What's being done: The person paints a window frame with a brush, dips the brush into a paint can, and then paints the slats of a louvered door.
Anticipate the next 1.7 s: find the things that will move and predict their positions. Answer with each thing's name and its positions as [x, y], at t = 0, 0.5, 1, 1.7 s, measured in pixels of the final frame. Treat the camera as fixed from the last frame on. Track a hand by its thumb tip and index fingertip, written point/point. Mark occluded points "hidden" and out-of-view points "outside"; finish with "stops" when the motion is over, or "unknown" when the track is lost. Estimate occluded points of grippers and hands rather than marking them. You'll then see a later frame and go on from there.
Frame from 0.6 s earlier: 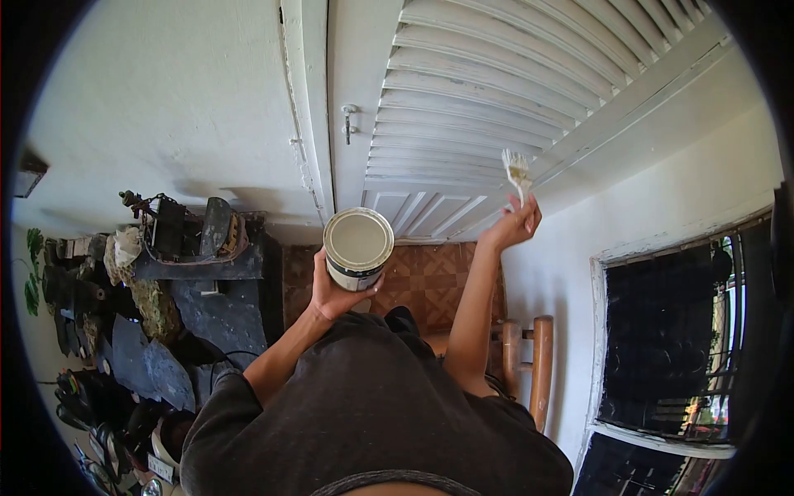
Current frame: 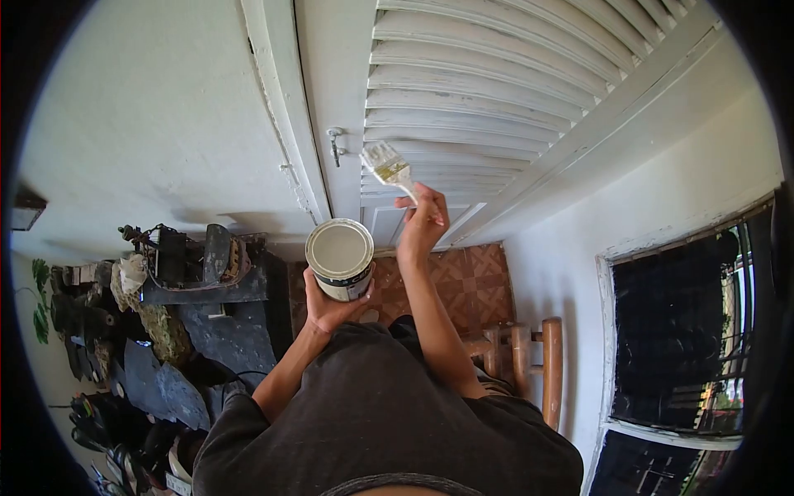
open can of white paint: [340, 258] [342, 255] [367, 247] [381, 258]
paintbrush with red-tipped handle: [397, 176] [524, 200] [499, 238] [437, 243]
left hand: [317, 260]/[354, 249] [315, 255]/[351, 245] [332, 241]/[371, 236] [347, 244]/[387, 240]
right hand: [428, 190]/[420, 184] [539, 218]/[534, 215] [527, 251]/[516, 246] [499, 255]/[474, 238]

